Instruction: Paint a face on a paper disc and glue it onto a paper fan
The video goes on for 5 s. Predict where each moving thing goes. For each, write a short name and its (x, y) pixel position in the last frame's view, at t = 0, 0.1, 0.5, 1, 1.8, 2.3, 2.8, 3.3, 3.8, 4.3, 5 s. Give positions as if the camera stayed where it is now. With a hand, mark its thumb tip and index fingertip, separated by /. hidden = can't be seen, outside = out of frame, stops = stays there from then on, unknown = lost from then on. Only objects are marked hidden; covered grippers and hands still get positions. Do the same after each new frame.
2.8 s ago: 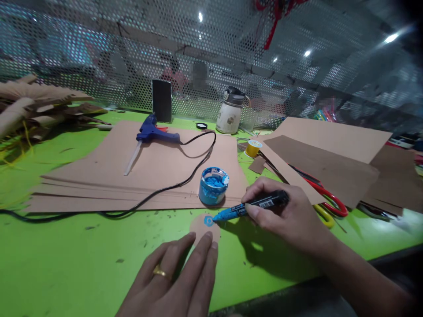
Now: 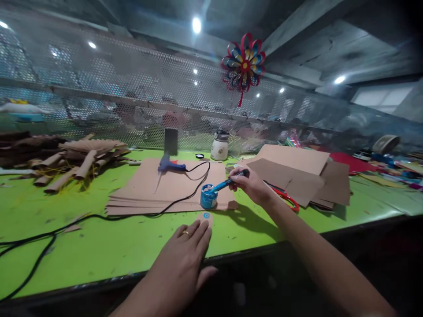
black marker with blue paint-covered tip: (229, 181) (227, 180) (215, 181) (224, 171) (224, 178) (230, 194) (224, 201) (220, 204) stops
left hand: (206, 260)/(213, 228) (207, 262)/(213, 229) (213, 263)/(213, 227) (211, 261)/(211, 229) (213, 262)/(210, 230) (214, 258)/(210, 236) stops
right hand: (231, 177)/(231, 177) (228, 177)/(227, 176) (212, 184)/(212, 184) (226, 163)/(227, 172) (226, 175)/(226, 176) (230, 184)/(231, 188) (220, 200)/(222, 202) (218, 202)/(219, 205) (217, 203)/(217, 206) (218, 208)/(218, 208) (219, 207)/(219, 208)

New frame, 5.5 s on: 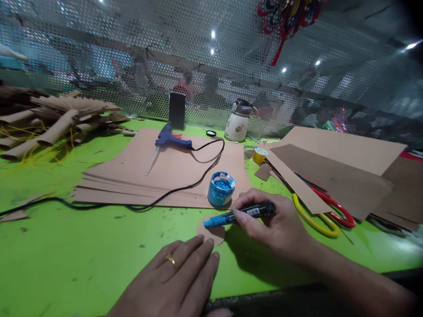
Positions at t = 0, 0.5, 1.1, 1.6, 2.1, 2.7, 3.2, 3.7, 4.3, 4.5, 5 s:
right hand: (239, 216)/(237, 218) (237, 216)/(237, 217) (238, 216)/(237, 217) (239, 213)/(237, 216) (238, 214)/(236, 215) (241, 213)/(239, 217) (240, 211)/(237, 210) (242, 208)/(240, 212) (242, 210)/(240, 213) (238, 212)/(237, 213) (237, 214)/(235, 214)

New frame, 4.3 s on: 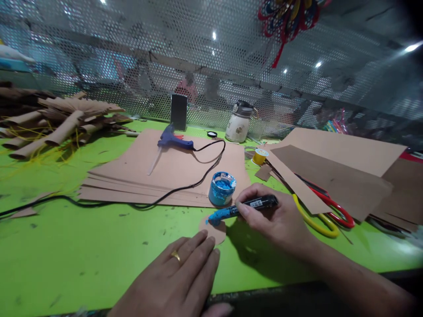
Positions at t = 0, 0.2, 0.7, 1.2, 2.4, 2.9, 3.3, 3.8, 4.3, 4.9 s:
black marker with blue paint-covered tip: (243, 210) (240, 210) (238, 212) (238, 213) (238, 212) (237, 213) (237, 214) (237, 214) (241, 208) (265, 188)
right hand: (242, 209)/(240, 212) (239, 210)/(237, 211) (237, 213)/(235, 212) (236, 214)/(234, 214) (239, 213)/(235, 213) (237, 214)/(234, 213) (237, 215)/(234, 215) (237, 214)/(234, 214) (242, 206)/(240, 210) (270, 177)/(264, 186)

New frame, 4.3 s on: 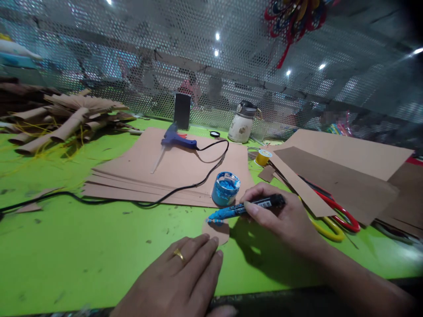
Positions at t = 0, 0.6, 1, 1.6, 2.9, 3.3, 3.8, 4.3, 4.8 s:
black marker with blue paint-covered tip: (246, 209) (271, 189) (266, 174) (238, 172) (264, 169) (254, 203) (243, 211) (242, 212) (242, 215)
small jar of blue paint: (226, 189) (226, 189) (226, 189) (226, 189) (224, 199) stops
left hand: (227, 303)/(223, 256) (229, 306)/(223, 258) (230, 307)/(221, 258) (229, 309)/(220, 257) (228, 306)/(221, 258) (231, 305)/(223, 258) (224, 299)/(221, 258) (207, 281)/(221, 257) (207, 278)/(221, 257)
right hand: (247, 207)/(245, 210) (277, 177)/(269, 187) (273, 164)/(270, 169) (230, 163)/(237, 174) (279, 145)/(270, 164) (261, 192)/(257, 196) (246, 211)/(242, 207) (244, 213)/(241, 208) (244, 215)/(240, 211)

